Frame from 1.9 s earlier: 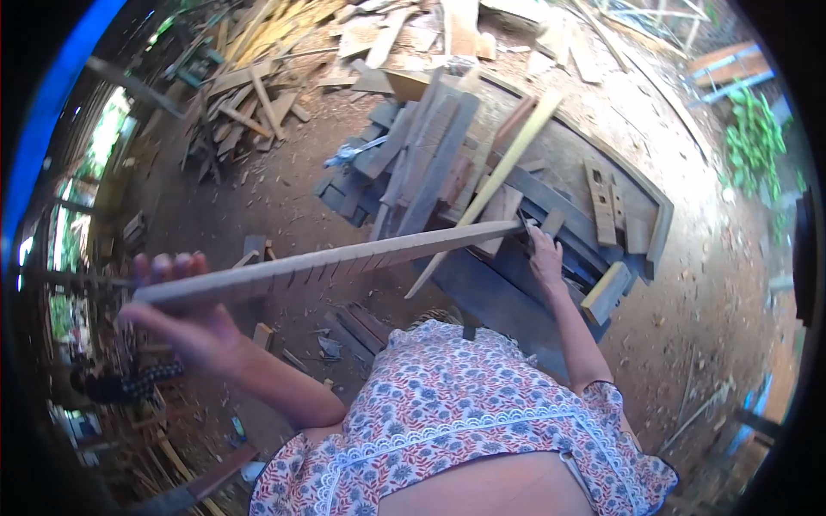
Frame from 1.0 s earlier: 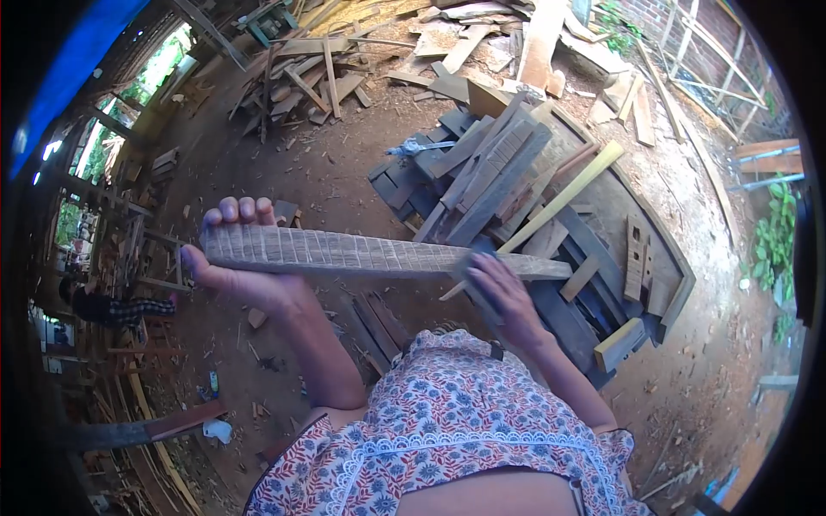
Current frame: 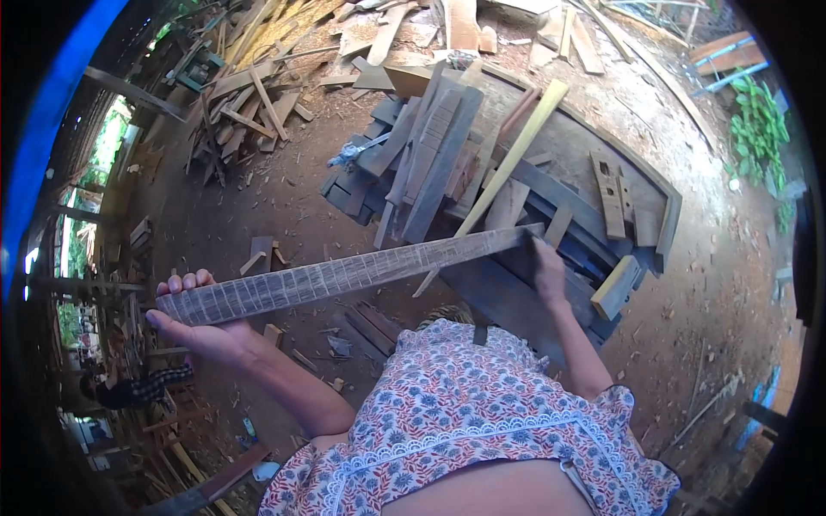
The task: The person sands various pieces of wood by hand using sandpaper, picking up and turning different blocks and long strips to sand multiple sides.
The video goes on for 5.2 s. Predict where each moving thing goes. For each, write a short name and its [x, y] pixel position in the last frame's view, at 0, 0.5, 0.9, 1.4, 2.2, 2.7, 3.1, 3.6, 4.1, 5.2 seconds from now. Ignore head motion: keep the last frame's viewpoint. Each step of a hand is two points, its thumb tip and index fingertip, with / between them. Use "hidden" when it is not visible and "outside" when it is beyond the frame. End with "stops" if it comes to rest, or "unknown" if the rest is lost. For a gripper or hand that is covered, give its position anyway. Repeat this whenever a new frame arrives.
long wooden strip with saw marks: [361, 271] [371, 284] [310, 295] [319, 271] [342, 274] [354, 284] [367, 308] [351, 289] [343, 279] [344, 265]
dark sandpaper sheet: [519, 255] [289, 300] [519, 247] [501, 273] [514, 238] [549, 237] [494, 215] [488, 215] [536, 183] [512, 175]
left hand: [145, 318]/[165, 285] [143, 365]/[141, 315] [145, 354]/[150, 310] [194, 338]/[207, 267] [205, 326]/[224, 274] [228, 401]/[249, 284] [265, 413]/[276, 329] [240, 357]/[232, 304] [227, 401]/[222, 293] [237, 379]/[245, 291]
right hand: [537, 264]/[531, 242] [303, 332]/[249, 314] [513, 260]/[502, 239] [501, 272]/[485, 272] [499, 224]/[488, 220] [542, 243]/[537, 234] [490, 271]/[468, 252] [480, 264]/[459, 238] [530, 217]/[531, 193] [510, 190]/[504, 170]

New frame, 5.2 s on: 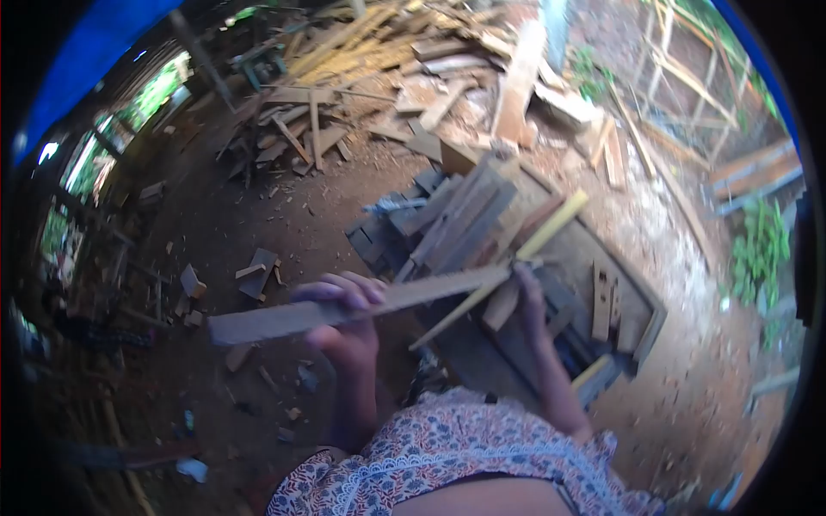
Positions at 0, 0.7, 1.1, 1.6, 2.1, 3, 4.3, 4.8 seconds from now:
long wooden strip with saw marks: [381, 299] [423, 299] [428, 289] [469, 267] [521, 261] stops
dark sandpaper sheet: [523, 267] [470, 298] [550, 303] [549, 334] [542, 348] stops
short flat wooden block: [649, 335] [649, 335] [649, 335] [649, 335] [649, 335] [649, 335] [469, 328] [441, 327]
left hand: [310, 351]/[337, 286] [255, 313]/[277, 303] [249, 318]/[272, 313] [367, 303]/[391, 295] [444, 298]/[479, 310] [385, 359]/[392, 366] [490, 313]/[496, 319] [435, 301]/[451, 305]
right hand: [521, 279]/[520, 262] [488, 308]/[483, 289] [549, 318]/[552, 310] [549, 348]/[549, 347] [546, 364]/[544, 370] [640, 356]/[654, 361] [521, 365]/[499, 356] [557, 336]/[567, 330]

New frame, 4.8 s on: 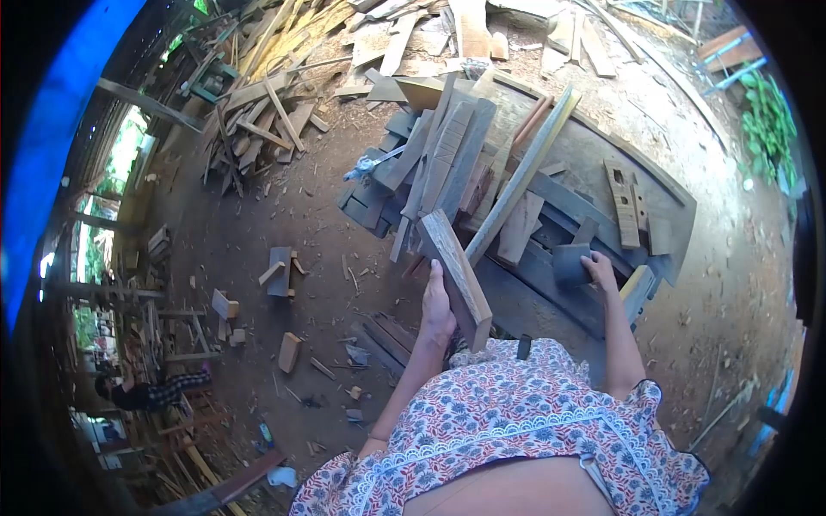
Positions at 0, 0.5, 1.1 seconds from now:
dark sandpaper sheet: [570, 264] [491, 262] [503, 213]
left hand: [429, 261]/[452, 257] [432, 257]/[460, 257] [426, 265]/[468, 258]
right hand: [584, 254]/[593, 245] [509, 296]/[500, 269] [517, 250]/[502, 229]

